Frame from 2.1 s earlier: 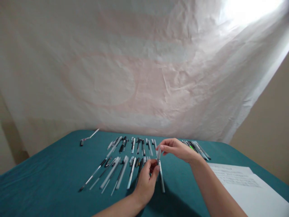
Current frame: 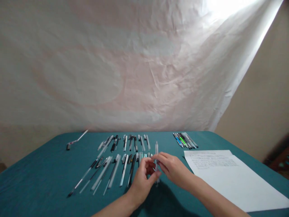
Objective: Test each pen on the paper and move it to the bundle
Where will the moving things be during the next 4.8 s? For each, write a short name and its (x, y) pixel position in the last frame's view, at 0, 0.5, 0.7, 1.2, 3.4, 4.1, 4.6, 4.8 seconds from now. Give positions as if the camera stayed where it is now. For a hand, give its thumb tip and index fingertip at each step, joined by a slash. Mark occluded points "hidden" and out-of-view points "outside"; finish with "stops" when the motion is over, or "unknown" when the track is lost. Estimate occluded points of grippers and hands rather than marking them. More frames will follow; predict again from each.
clear gel pen: (157, 162) (161, 162) (162, 161) (192, 148) hidden (198, 165) stops
written sheet of paper: (224, 177) (224, 177) (224, 177) (219, 179) (195, 180) stops
left hand: (159, 172)/(155, 164) (167, 186)/(169, 179) (165, 184)/(169, 179) (167, 190)/(168, 179) outside/(184, 198) unknown
right hand: (162, 164)/(152, 161) (160, 167)/(157, 163) (159, 166)/(157, 161) (191, 151)/(186, 146) unknown

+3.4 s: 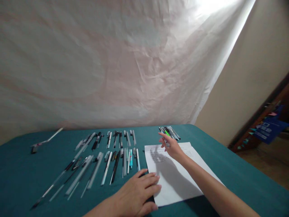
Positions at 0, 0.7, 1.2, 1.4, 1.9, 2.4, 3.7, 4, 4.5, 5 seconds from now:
clear gel pen: hidden (179, 156) (180, 155) (179, 155) (180, 155) (179, 156) (171, 177) (162, 186) (159, 185) (155, 173)

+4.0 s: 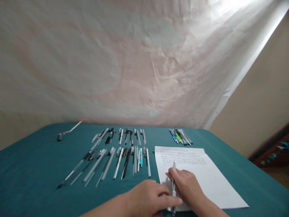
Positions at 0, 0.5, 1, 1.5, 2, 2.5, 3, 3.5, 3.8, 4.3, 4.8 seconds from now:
clear gel pen: (174, 189) (171, 188) (167, 174) (192, 133) (187, 136) (190, 137) stops
light blue pen: (148, 163) (148, 163) (148, 163) (148, 163) (148, 163) (148, 163) (153, 159) (154, 156) (155, 154) (154, 152) (157, 156)
thin ink refill: hidden hidden hidden hidden hidden hidden hidden hidden hidden (151, 148) (157, 144)
left hand: outside/(181, 204) outside/(172, 207) (170, 208)/(174, 190) (158, 186)/(164, 179) (156, 181)/(162, 177) (141, 147)/(143, 145) (144, 159)/(149, 157) (154, 167)/(157, 167) (155, 168)/(158, 167) (150, 161)/(146, 150) (153, 166)/(152, 155)
right hand: (168, 174)/(171, 179) (168, 176)/(167, 175) (166, 171)/(164, 175) (190, 135)/(190, 136) (188, 134)/(189, 135) (157, 148)/(155, 143) (155, 162)/(152, 150) (156, 163)/(154, 157) (156, 162)/(154, 156) (148, 155)/(148, 156) (157, 142)/(157, 145)

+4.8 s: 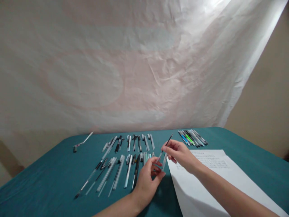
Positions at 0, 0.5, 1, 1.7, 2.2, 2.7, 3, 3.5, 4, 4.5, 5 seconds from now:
light blue pen: (164, 162) (163, 161) (162, 160) (149, 157) (152, 155) (155, 157) (161, 161) stops
thin ink refill: (164, 148) (176, 135) (165, 141) hidden hidden hidden hidden hidden hidden hidden hidden
small pen tip cone: hidden hidden hidden hidden hidden (160, 156) (170, 140) (167, 144) (165, 146) stops
left hand: (163, 173)/(160, 161) (162, 172)/(165, 164) (162, 170)/(164, 164) (151, 160)/(150, 153) (153, 162)/(154, 156) (157, 165)/(158, 159) (161, 170)/(163, 166) stops
right hand: (164, 147)/(164, 150) (176, 134)/(175, 138) (170, 141)/(165, 143) (158, 164)/(154, 162) (161, 164)/(162, 167) (165, 159)/(161, 159) (172, 142)/(168, 137) (170, 145)/(168, 138) (167, 148)/(165, 142) (167, 149)/(164, 142) (166, 150)/(163, 143)

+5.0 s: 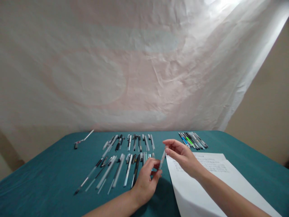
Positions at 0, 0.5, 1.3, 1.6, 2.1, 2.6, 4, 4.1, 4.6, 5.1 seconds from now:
light blue pen: (163, 160) (162, 160) (161, 159) (162, 159) (162, 159) (163, 159) (175, 152) (189, 149) (214, 168) (213, 168)
left hand: (161, 171)/(163, 167) (162, 171)/(163, 167) (161, 171)/(163, 165) (162, 171)/(164, 166) (162, 172)/(164, 166) (162, 172)/(164, 168) (168, 176)/(175, 176) (173, 188)/(181, 183) (176, 202)/(185, 192) (175, 201)/(184, 194)
right hand: (167, 150)/(164, 144) (166, 149)/(162, 150) (168, 147)/(161, 145) (166, 148)/(162, 148) (168, 146)/(162, 146) (168, 146)/(162, 148) (173, 147)/(166, 142) (178, 144)/(173, 140) (201, 164)/(202, 169) (199, 166)/(202, 172)

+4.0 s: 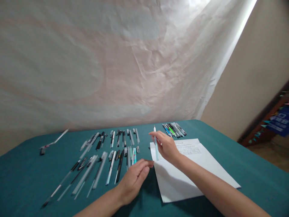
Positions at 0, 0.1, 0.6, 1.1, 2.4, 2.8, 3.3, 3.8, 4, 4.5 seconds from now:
light blue pen: (156, 144) (169, 140) (190, 153) (189, 153) (189, 154) (192, 152) (160, 160) (147, 155) (151, 156) (148, 154)
left hand: (149, 169)/(156, 167) (154, 179)/(161, 172) (157, 191)/(165, 180) (156, 191)/(165, 181) (157, 190)/(164, 181) (156, 190)/(164, 182) (152, 181)/(155, 179) (147, 174)/(150, 175) (142, 166)/(145, 168) (142, 163)/(144, 162)
right hand: (155, 140)/(148, 136) (159, 136)/(154, 133) (180, 151)/(180, 156) (178, 153)/(181, 158) (179, 154)/(182, 158) (181, 151)/(183, 157) (151, 155)/(148, 153) (142, 152)/(138, 149) (145, 153)/(141, 149) (146, 150)/(143, 150)

